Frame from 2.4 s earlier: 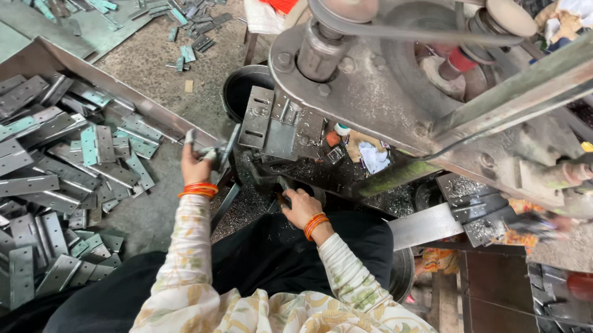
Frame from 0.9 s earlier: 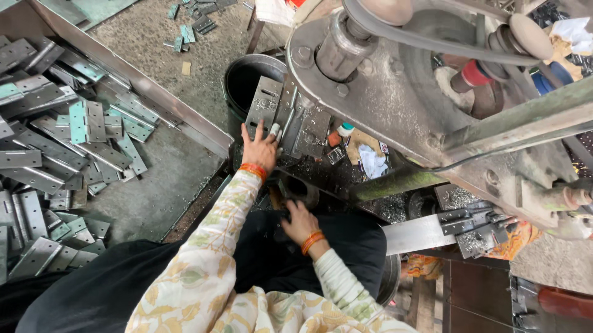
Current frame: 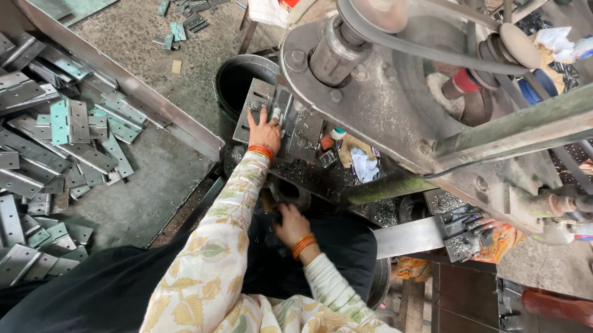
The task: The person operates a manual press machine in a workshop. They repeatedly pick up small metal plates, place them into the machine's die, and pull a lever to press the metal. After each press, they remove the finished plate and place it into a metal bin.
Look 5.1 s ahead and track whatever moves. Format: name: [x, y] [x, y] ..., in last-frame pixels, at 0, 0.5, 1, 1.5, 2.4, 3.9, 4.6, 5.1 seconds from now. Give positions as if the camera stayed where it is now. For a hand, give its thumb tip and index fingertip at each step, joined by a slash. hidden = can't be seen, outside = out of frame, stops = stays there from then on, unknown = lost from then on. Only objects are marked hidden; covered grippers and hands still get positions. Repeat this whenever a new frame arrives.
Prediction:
press lever with black grip: [272, 203] [273, 193] [274, 206] [276, 190] [282, 189] [273, 204] stops
steel hinge: [283, 107] [283, 105] [288, 105] [280, 134] [293, 152] [281, 116] [281, 103] [284, 100]
left hand: [277, 132]/[278, 125] [278, 133]/[277, 123] [280, 125]/[278, 115] [268, 162]/[266, 152] [272, 149]/[271, 136] [272, 141]/[272, 129] [273, 138]/[273, 129] [279, 125]/[277, 111]
right hand: [275, 223]/[279, 205] [278, 215]/[280, 198] [271, 228]/[273, 213] [276, 217]/[278, 198] [312, 159]/[314, 155] [270, 226]/[271, 210] stops

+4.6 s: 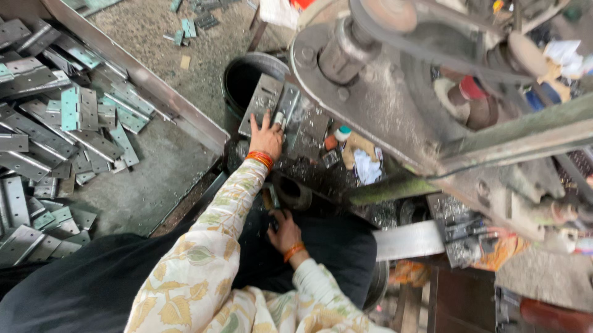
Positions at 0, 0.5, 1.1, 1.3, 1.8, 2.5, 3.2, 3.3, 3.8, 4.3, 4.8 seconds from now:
press lever with black grip: [274, 203] [273, 204] [274, 188] [272, 189] [272, 187] [273, 187] [276, 187] [277, 188] [283, 181] stops
steel hinge: [79, 109] [79, 109] [79, 109] [79, 109] [79, 109] [182, 161] [179, 159] [181, 158] [184, 155] [180, 164] [175, 164]
steel hinge: hidden hidden hidden hidden hidden [189, 170] [204, 173] stops
left hand: [278, 139]/[278, 130] [284, 127]/[284, 113] [166, 144]/[150, 134] [124, 159]/[96, 154] [131, 152]/[108, 155] [183, 182]/[172, 169] [182, 171]/[182, 161] [189, 173]/[185, 161] [182, 175]/[186, 157] [185, 172]/[179, 156] [190, 180]/[178, 155]
right hand: [268, 229]/[270, 213] [270, 227]/[272, 212] [279, 204]/[282, 190] [277, 205]/[281, 192] [279, 204]/[282, 191] [277, 204]/[280, 191] [278, 204]/[281, 191] [279, 206]/[281, 192] [282, 206]/[286, 191] [277, 210]/[279, 196] [275, 211]/[278, 195]

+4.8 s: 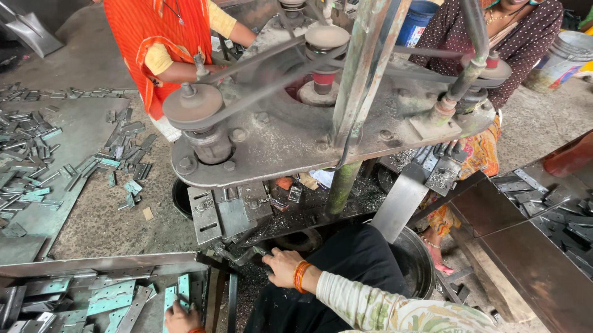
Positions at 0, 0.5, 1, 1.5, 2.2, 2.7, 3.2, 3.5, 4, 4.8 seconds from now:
press lever with black grip: [258, 252] [256, 251] [253, 252] [253, 254] [273, 219] [273, 219] [273, 219] [273, 219] [273, 228] [273, 241]
steel hinge: [172, 298] [168, 299] [162, 302] [164, 302] [232, 268] [260, 263] [273, 265] [269, 275] [245, 221] [242, 201]
left hand: [196, 299]/[172, 287] [180, 299]/[161, 292] [190, 299]/[160, 295] [176, 301]/[149, 300] [206, 263]/[191, 241] [230, 259]/[221, 238] [236, 274]/[231, 254] [234, 272]/[228, 256] [221, 263]/[211, 253] [248, 228]/[242, 221]
right hand: [271, 276]/[266, 260] [271, 277]/[266, 260] [269, 276]/[263, 260] [267, 276]/[259, 257] [252, 299]/[241, 268] [269, 289]/[263, 269] [279, 277]/[271, 270] [279, 279]/[270, 281] [254, 228]/[251, 230] [281, 270]/[279, 237]

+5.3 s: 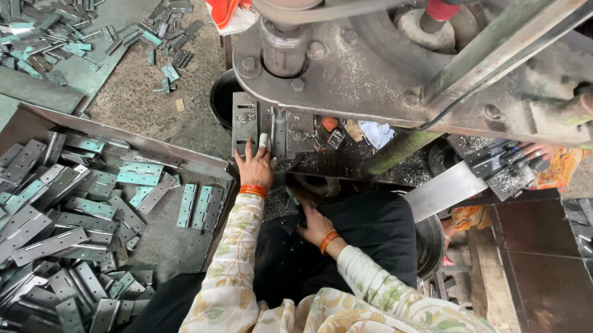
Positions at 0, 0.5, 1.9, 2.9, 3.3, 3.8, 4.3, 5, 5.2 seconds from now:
press lever with black grip: [295, 197] [294, 201] [295, 204] [293, 203] [284, 189] [284, 190] [292, 192] [288, 187] [296, 200]
steel hinge: [273, 132] [270, 129] [274, 125] [272, 118] [265, 128] [265, 146] [275, 161] [272, 139] [275, 137]
left hand: [268, 160]/[268, 150] [268, 152]/[267, 142] [267, 143]/[268, 136] [266, 128]/[264, 121] [263, 153]/[258, 145] [257, 168]/[256, 154] [246, 157]/[244, 151] [276, 165]/[271, 157] [276, 163]/[272, 157]
right hand: [297, 227]/[303, 197] [297, 227]/[300, 198] [299, 230]/[297, 214] [297, 229]/[295, 213] [290, 214]/[290, 195] [289, 217]/[289, 197] [292, 165]/[295, 159] [293, 204]/[294, 177] [300, 230]/[297, 208]

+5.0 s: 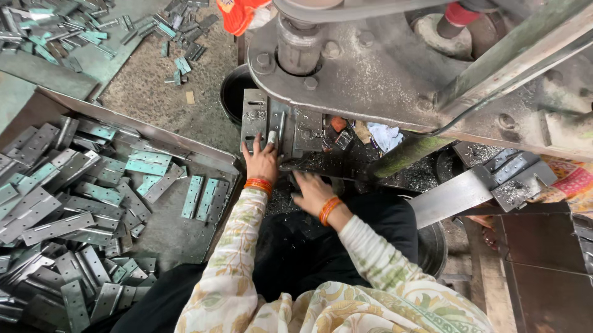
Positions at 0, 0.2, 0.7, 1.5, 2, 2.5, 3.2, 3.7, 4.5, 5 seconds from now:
press lever with black grip: [291, 179] [298, 194] [295, 189] [293, 184] [297, 187] [301, 195] [287, 193] [285, 193] [292, 193] [297, 204]
steel hinge: [277, 130] [280, 129] [279, 127] [281, 116] [281, 117] [279, 107] [264, 108] [264, 108] hidden hidden
steel hinge: [194, 197] [194, 197] [194, 197] [194, 197] [194, 197] [194, 197] [185, 197] [185, 196] [276, 136] [276, 127]
left hand: [280, 157]/[275, 150] [280, 156]/[276, 149] [273, 150]/[273, 142] [276, 135]/[276, 126] [275, 140]/[277, 129] [277, 126]/[278, 113] [195, 207]/[180, 198] [196, 200]/[180, 195] [280, 167]/[283, 152] [281, 161]/[282, 148]
right hand: [294, 197]/[297, 171] [300, 223]/[298, 201] [299, 216]/[298, 195] [299, 212]/[299, 195] [303, 212]/[302, 194] [303, 222]/[301, 208] [293, 216]/[292, 200] [292, 215]/[291, 200] [297, 219]/[296, 198] [300, 229]/[297, 210]

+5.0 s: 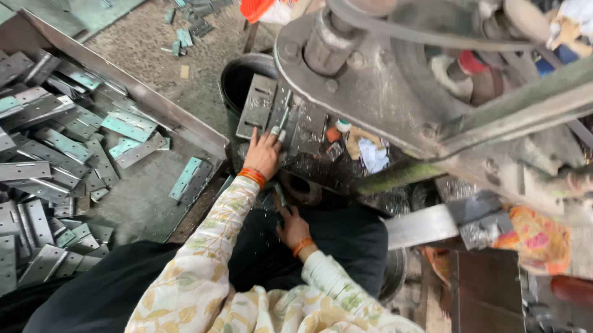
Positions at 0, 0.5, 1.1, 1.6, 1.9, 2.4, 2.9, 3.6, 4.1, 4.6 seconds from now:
press lever with black grip: [278, 202] [273, 205] [274, 203] [276, 193] [277, 202] [275, 192] [277, 186] [286, 200] [280, 191] [281, 193]
steel hinge: [283, 120] [274, 116] [278, 111] [280, 105] [283, 103] [277, 117] [277, 140] [279, 144] [277, 128] [278, 124]
left hand: [273, 156]/[277, 144] [271, 140]/[269, 133] [275, 133]/[274, 128] [276, 122]/[274, 116] [274, 118]/[273, 110] [273, 138]/[269, 132] [268, 161]/[268, 150] [253, 141]/[249, 120] [269, 156]/[270, 144] [268, 148]/[269, 140]
right hand: [275, 227]/[277, 208] [272, 228]/[273, 214] [271, 227]/[272, 213] [279, 216]/[281, 199] [273, 219]/[273, 207] [276, 212]/[278, 195] [275, 206]/[281, 187] [298, 163]/[301, 155] [278, 217]/[283, 196] [279, 217]/[281, 200]

